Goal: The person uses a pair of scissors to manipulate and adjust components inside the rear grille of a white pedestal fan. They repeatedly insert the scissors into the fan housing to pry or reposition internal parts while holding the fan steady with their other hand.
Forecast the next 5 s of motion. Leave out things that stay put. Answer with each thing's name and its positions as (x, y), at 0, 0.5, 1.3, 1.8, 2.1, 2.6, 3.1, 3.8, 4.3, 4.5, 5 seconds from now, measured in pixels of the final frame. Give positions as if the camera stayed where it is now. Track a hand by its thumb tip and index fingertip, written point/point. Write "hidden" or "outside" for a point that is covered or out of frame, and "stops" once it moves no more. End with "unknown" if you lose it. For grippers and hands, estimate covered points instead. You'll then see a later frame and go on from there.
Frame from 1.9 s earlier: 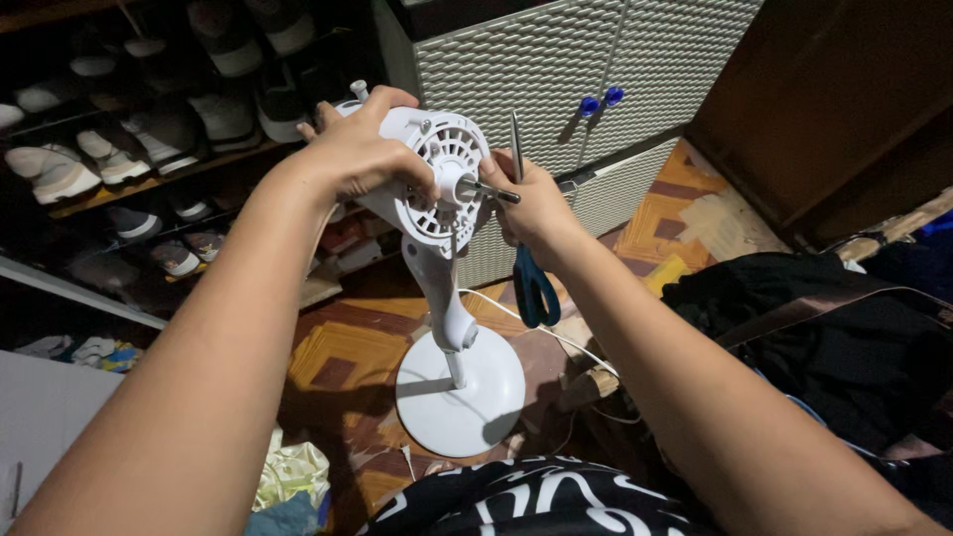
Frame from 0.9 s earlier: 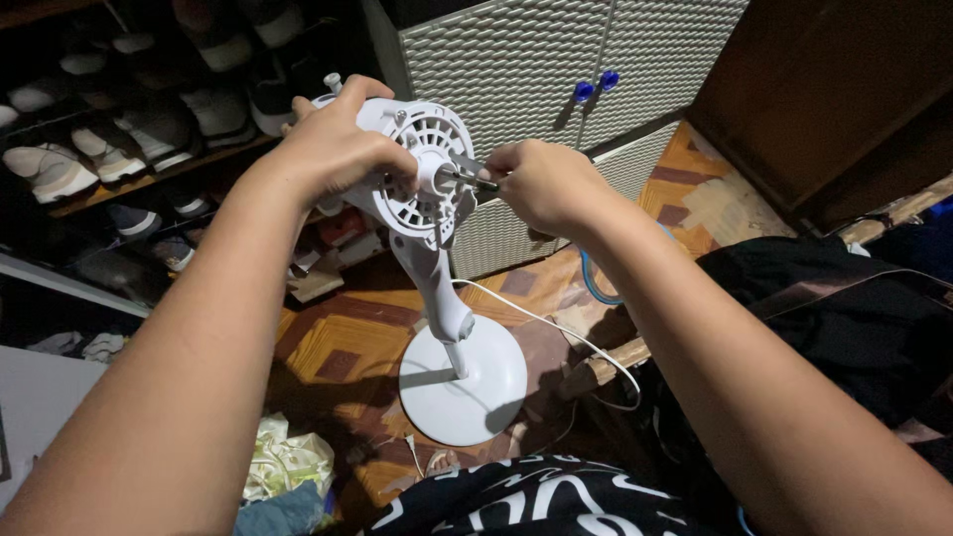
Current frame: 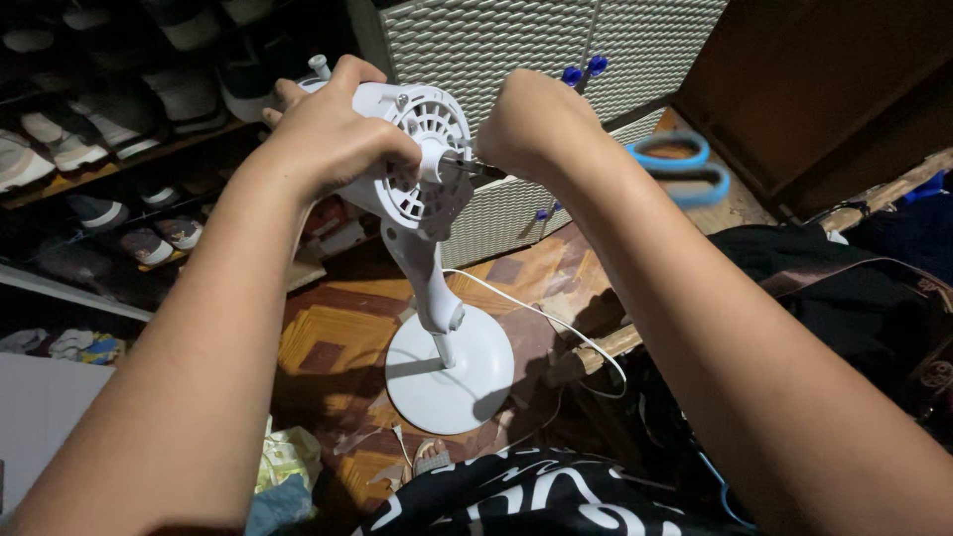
blue-handled scissors: (608, 164) (611, 130) (607, 130) (579, 173) (566, 190) (583, 190) (565, 176) (603, 106) (589, 171) (555, 171) (600, 99)
white pedestal fan: (418, 259) (417, 263) (419, 261) (430, 261) (442, 256) (445, 258) (440, 261) (429, 270) stops
left hand: (407, 171)/(375, 78) (409, 175)/(376, 82) (431, 172)/(380, 74) (417, 171)/(382, 76) (411, 164)/(380, 71) (410, 166)/(382, 71) (419, 148)/(379, 78) (420, 148)/(380, 87) (421, 156)/(372, 87) (422, 158)/(375, 88) (426, 151)/(378, 94)
right hand: (505, 140)/(521, 135) (498, 151)/(482, 146) (497, 143)/(497, 134) (496, 156)/(492, 164) (505, 158)/(497, 159) (491, 159)/(486, 162) (507, 156)/(479, 158) (497, 132)/(478, 124) (488, 153)/(505, 163) (485, 155)/(494, 170) (495, 136)/(489, 125)

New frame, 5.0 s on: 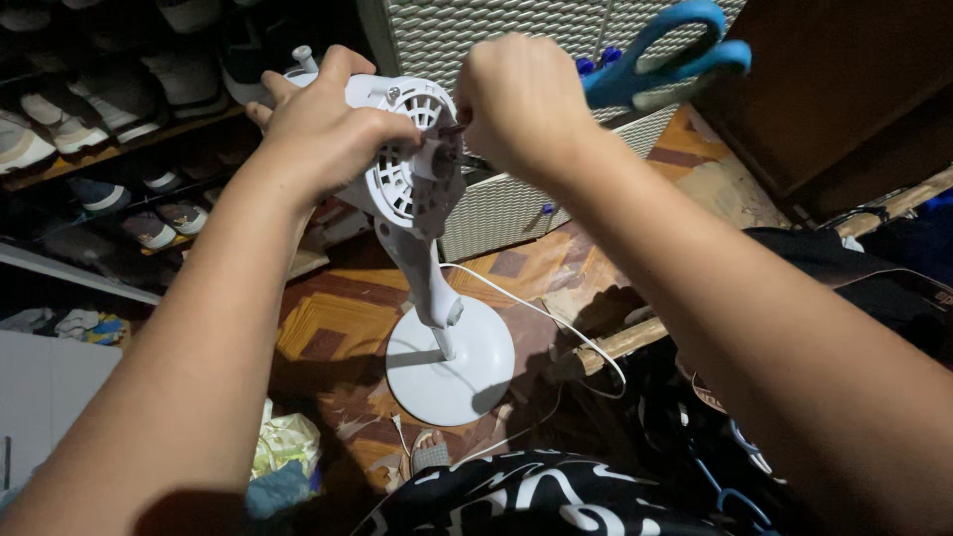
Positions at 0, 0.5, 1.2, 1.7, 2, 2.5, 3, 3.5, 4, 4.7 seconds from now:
blue-handled scissors: (593, 89) (566, 170) (604, 127) (600, 139) (549, 191) (537, 198) (541, 198) (595, 225) (611, 200) (579, 182)
white pedestal fan: (412, 258) (413, 259) (406, 260) (402, 257) (396, 253) (405, 252) (414, 252) (416, 251) (443, 245) (435, 249)
left hand: (414, 138)/(368, 77) (416, 140)/(369, 73) (423, 141)/(369, 75) (426, 139)/(357, 62) (437, 147)/(367, 62) (436, 147)/(372, 57) (436, 150)/(378, 58) (433, 146)/(382, 59) stops
right hand: (485, 124)/(479, 113) (461, 145)/(465, 147) (468, 137)/(467, 124) (475, 124)/(479, 115) (471, 95)/(476, 123) (463, 128)/(451, 143) (465, 128)/(453, 143) (538, 169)/(524, 160) (507, 133)/(516, 156) (490, 142)/(513, 170)

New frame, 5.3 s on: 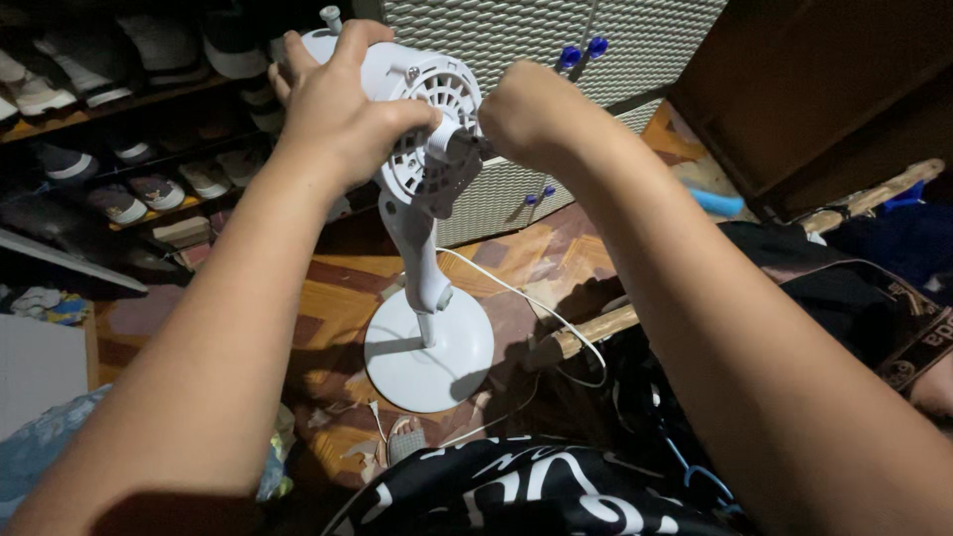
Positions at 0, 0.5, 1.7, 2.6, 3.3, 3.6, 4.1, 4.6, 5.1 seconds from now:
blue-handled scissors: (610, 171) (614, 102) (606, 91) (541, 280) (540, 249) (542, 242) (561, 247) (584, 218) (576, 226)
white pedestal fan: (410, 234) (411, 237) (405, 236) (452, 230) (464, 224) (468, 224) (453, 213) (456, 228) (454, 231)
left hand: (431, 119)/(384, 27) (431, 113)/(378, 23) (427, 111)/(377, 22) (427, 97)/(399, 4) (435, 160)/(400, 22) (443, 155)/(409, 26) (433, 153)/(404, 16) (445, 153)/(411, 30) (437, 156)/(404, 31)
right hand: (495, 126)/(507, 129) (502, 106)/(503, 105) (480, 105)/(484, 96) (516, 188)/(489, 210) (503, 186)/(495, 223) (499, 190)/(492, 225) (492, 207)/(491, 197) (494, 189)/(497, 195) (506, 187)/(508, 176)

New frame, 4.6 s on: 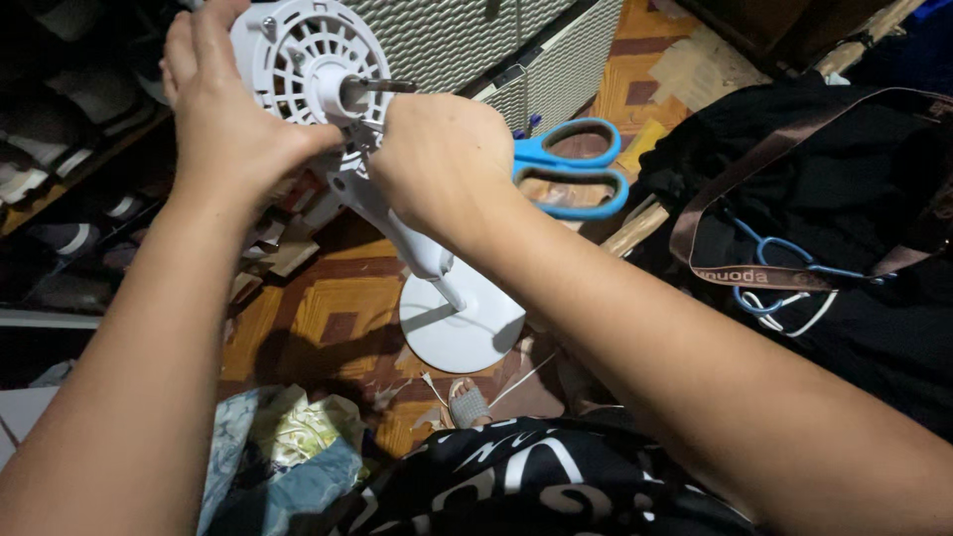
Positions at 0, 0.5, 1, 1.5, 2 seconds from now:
blue-handled scissors: (509, 159) (506, 170) (484, 184) (463, 161) (489, 189)
white pedestal fan: (380, 208) (385, 211) (396, 202) (410, 201) (409, 205)
left hand: (341, 130)/(236, 3) (339, 136)/(238, 6) (326, 143)/outside (346, 169)/outside (345, 180)/(242, 23)
right hand: (397, 156)/(406, 162) (414, 149)/(415, 136) (392, 137)/(410, 89) (385, 97)/(397, 85) (436, 107)/(431, 81)

